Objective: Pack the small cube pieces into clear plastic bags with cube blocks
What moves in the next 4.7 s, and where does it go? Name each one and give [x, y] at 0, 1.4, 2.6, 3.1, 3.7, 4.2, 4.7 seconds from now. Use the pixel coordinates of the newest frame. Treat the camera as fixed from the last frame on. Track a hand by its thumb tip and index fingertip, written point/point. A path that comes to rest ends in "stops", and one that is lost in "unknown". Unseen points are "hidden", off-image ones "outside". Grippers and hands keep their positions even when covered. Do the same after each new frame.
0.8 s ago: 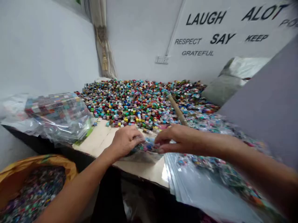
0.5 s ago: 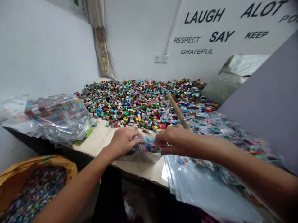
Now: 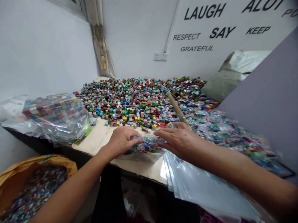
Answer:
clear plastic bag with cube block and small pieces: [147, 146] [147, 146] [141, 171] [142, 171] [153, 149] [149, 147] [147, 146]
left hand: [143, 140]/[141, 139] [142, 138]/[141, 140] [140, 188]/[148, 186] [145, 189]/[150, 184] [147, 149]/[145, 150] [146, 151]/[142, 145] [144, 147]/[141, 143]
right hand: [159, 140]/[158, 140] [164, 139]/[166, 147] [175, 203]/[164, 183] unknown

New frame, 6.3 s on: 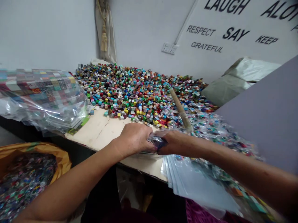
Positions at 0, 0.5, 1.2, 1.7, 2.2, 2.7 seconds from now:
clear plastic bag with cube block and small pieces: [157, 142] [157, 142] [162, 145] [162, 146] [157, 148] [152, 146]
left hand: [155, 147]/[148, 139] [155, 144]/[148, 140] [157, 143]/[154, 138] [158, 136]/[154, 137] [158, 137]/[155, 138] [146, 148]/[142, 126]
right hand: [159, 149]/[155, 146] [159, 145]/[158, 141] [184, 152]/[174, 131] [177, 143]/[175, 139] [167, 146]/[162, 141] [163, 151]/[159, 140]

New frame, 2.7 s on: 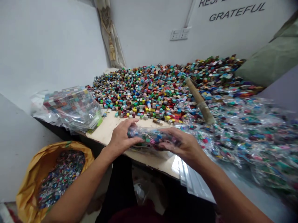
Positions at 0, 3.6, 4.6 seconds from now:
clear plastic bag with cube block and small pieces: [149, 139] [154, 134] [156, 135]
left hand: [143, 140]/[138, 121] [138, 135]/[140, 124] [156, 133]/[155, 125]
right hand: [159, 143]/[157, 133] [169, 135]/[166, 129] [161, 128]/[159, 132]

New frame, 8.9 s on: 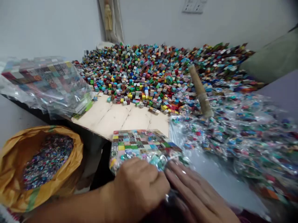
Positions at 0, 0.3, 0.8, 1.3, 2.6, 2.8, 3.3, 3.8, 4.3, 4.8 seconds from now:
clear plastic bag with cube block and small pieces: [145, 155] [128, 125] [130, 125] [130, 124] [129, 125] [129, 124] [129, 123] [129, 125] [129, 125] [132, 127]
left hand: [164, 180]/[162, 181] [138, 140]/[136, 141] [138, 160]/[140, 147] [129, 151]/[127, 135] [128, 110]/[131, 109] [128, 110]/[131, 106] [128, 110]/[131, 107] stops
right hand: [178, 197]/[164, 175] [146, 147]/[139, 137] [151, 146]/[144, 135] [142, 144]/[140, 131] [124, 131]/[131, 116] [125, 130]/[132, 116] [126, 129]/[132, 117] [128, 134]/[131, 123] [127, 130]/[131, 118] [146, 154]/[149, 140]

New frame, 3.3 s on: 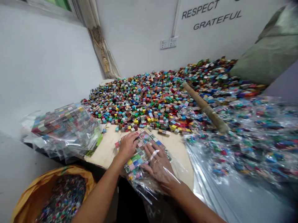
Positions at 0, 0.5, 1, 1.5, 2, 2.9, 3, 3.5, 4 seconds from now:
clear plastic bag with cube block and small pieces: [142, 155] [142, 157] [142, 156] [145, 158] [147, 163] [146, 156] [151, 156] [145, 163] [140, 155]
left hand: [137, 140]/[140, 135] [137, 140]/[140, 136] [137, 140]/[140, 136] [138, 140]/[140, 137] [139, 188]/[141, 168] [137, 179]/[146, 174] [132, 170]/[139, 165] [121, 160]/[129, 156] [116, 148]/[125, 144]
right hand: [140, 163]/[143, 147] [144, 169]/[143, 154] [142, 163]/[143, 148] [171, 197]/[170, 178] [189, 209]/[184, 182] [191, 183]/[177, 161] [198, 175]/[178, 154] [183, 150]/[174, 148] [169, 134]/[164, 138]

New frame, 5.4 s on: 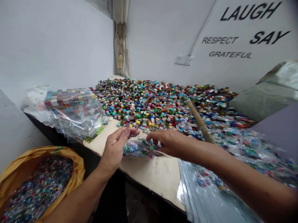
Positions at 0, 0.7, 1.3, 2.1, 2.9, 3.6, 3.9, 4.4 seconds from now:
clear plastic bag with cube block and small pieces: [141, 149] [145, 152] [148, 155] [148, 155] [151, 155] [152, 156] [157, 159] [157, 160]
left hand: [128, 128]/[136, 130] [135, 145]/[134, 143] [135, 143]/[135, 144] [134, 138]/[134, 140] [132, 137]/[132, 138] [144, 151]/[142, 137] [148, 148]/[148, 149] [158, 157]/[155, 147]
right hand: [159, 147]/[147, 142] [162, 149]/[149, 145] [161, 156]/[156, 158] [162, 161]/[162, 158] [179, 155]/[172, 134] [170, 148]/[165, 148] [169, 154]/[160, 140] [166, 151]/[164, 157]

